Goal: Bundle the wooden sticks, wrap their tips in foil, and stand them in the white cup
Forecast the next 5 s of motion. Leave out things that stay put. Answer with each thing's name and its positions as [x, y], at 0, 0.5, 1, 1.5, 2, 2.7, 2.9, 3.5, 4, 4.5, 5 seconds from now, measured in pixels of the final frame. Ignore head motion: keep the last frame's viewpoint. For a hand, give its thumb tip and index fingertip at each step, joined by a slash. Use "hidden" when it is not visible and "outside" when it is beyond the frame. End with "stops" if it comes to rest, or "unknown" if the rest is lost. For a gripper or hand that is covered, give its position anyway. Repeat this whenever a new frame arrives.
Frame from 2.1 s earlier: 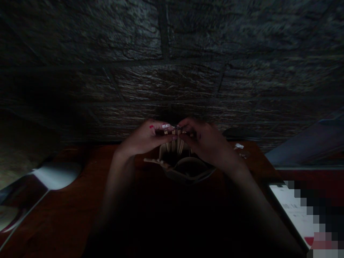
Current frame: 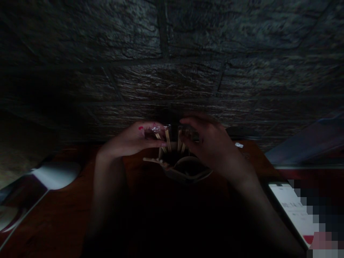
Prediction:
left hand: [168, 145]/[171, 135] [164, 138]/[167, 135] [173, 135]/[176, 131] [176, 141]/[175, 143] [176, 139]/[180, 141] [173, 137]/[178, 136] [173, 138]/[178, 136] [172, 141]/[175, 140] [172, 143]/[176, 140] [170, 142]/[170, 140] [166, 140]/[168, 139]
right hand: [185, 133]/[177, 124] [179, 134]/[172, 133] [190, 129]/[184, 121] [186, 132]/[177, 128] [181, 134]/[174, 126] [177, 131]/[169, 130] [175, 132]/[168, 129] [180, 131]/[173, 125] [180, 136]/[172, 123] [182, 137]/[175, 117] [179, 155]/[166, 152]

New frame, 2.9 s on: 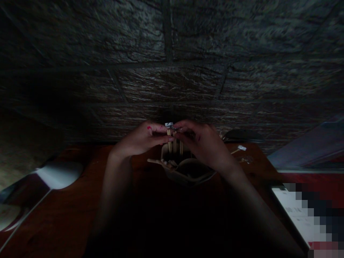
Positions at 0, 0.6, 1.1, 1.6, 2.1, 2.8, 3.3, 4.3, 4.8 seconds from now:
left hand: [175, 140]/[181, 138] [175, 142]/[177, 142] [175, 145]/[179, 141] [173, 144]/[173, 142] [168, 142]/[171, 140] [173, 142]/[176, 143] [172, 144]/[176, 142] [175, 142]/[178, 143] [175, 142]/[177, 143]
right hand: [178, 134]/[171, 130] [183, 133]/[176, 127] [183, 138]/[175, 125] [184, 139]/[178, 119] [182, 157]/[169, 154] [177, 162]/[169, 164] [185, 141]/[177, 141] [184, 138]/[177, 136] [182, 139]/[179, 139]

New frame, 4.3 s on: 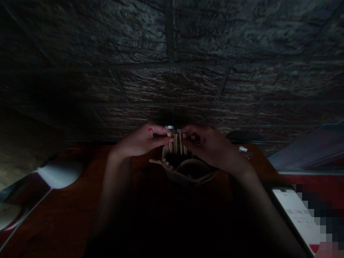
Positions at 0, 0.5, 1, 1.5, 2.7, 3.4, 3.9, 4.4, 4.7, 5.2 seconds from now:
left hand: [176, 142]/[179, 144] [177, 142]/[178, 144] [176, 140]/[181, 138] [178, 141]/[177, 144] [177, 143]/[179, 139] [181, 140]/[185, 137] [181, 142]/[185, 138] [179, 142]/[183, 136] [179, 142]/[184, 136] [176, 143]/[180, 135]
right hand: [185, 139]/[178, 137] [183, 139]/[180, 139] [181, 138]/[179, 137] [182, 139]/[180, 139] [190, 140]/[183, 124] [192, 138]/[185, 123] [190, 137]/[184, 124] [188, 137]/[181, 124] [187, 138]/[181, 125] [184, 140]/[180, 126]

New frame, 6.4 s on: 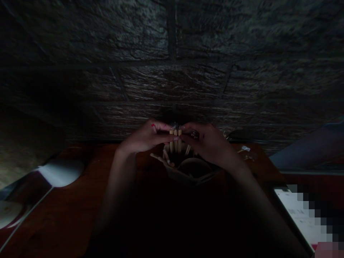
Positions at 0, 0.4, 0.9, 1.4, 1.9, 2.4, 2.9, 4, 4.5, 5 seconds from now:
left hand: [179, 140]/[180, 140] [181, 140]/[180, 141] [181, 145]/[181, 143] [183, 141]/[180, 143] [184, 139]/[187, 138] [183, 141]/[187, 141] [183, 142]/[187, 138] [180, 140]/[184, 137] [183, 137]/[187, 135] [183, 139]/[188, 138]
right hand: [183, 135]/[177, 135] [182, 137]/[179, 137] [192, 141]/[188, 132] [190, 135]/[183, 128] [190, 134]/[181, 132] [190, 137]/[181, 135] [190, 139]/[183, 132] [185, 135]/[181, 128] [188, 135]/[182, 127] [187, 137]/[180, 129]

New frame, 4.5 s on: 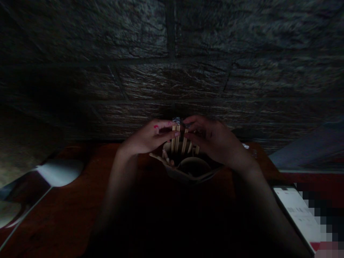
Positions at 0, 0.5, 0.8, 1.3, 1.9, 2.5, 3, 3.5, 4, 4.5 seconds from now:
left hand: [182, 136]/[187, 134] [183, 138]/[187, 137] [181, 139]/[184, 138] [178, 140]/[184, 138] [179, 142]/[184, 138] [180, 142]/[181, 141] [180, 140]/[178, 138] [179, 141]/[178, 138] [180, 145]/[179, 141] [177, 139]/[177, 133]
right hand: [187, 134]/[181, 126] [186, 136]/[180, 128] [184, 136]/[178, 129] [186, 139]/[180, 124] [188, 137]/[182, 130] [188, 138]/[180, 130] [185, 138]/[179, 134] [186, 138]/[181, 130] [185, 138]/[183, 136] [184, 132]/[182, 132]

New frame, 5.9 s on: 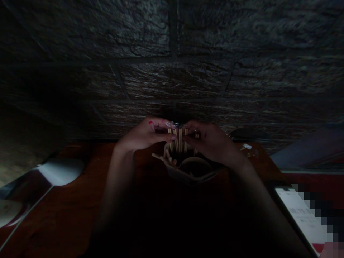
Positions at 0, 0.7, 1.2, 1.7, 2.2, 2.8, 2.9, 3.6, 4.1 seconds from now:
left hand: [177, 139]/[180, 133] [181, 136]/[183, 130] [180, 121]/[182, 117] [183, 126]/[186, 123] [179, 126]/[179, 126] [178, 135]/[182, 130] [179, 134]/[182, 128] [180, 137]/[174, 129] [175, 135]/[174, 130]
right hand: [185, 137]/[180, 135] [184, 137]/[180, 130] [185, 136]/[180, 130] [184, 136]/[181, 129] [184, 135]/[181, 133] [180, 136]/[178, 133] [179, 136]/[177, 131] [177, 138]/[173, 132] [179, 133]/[178, 133]

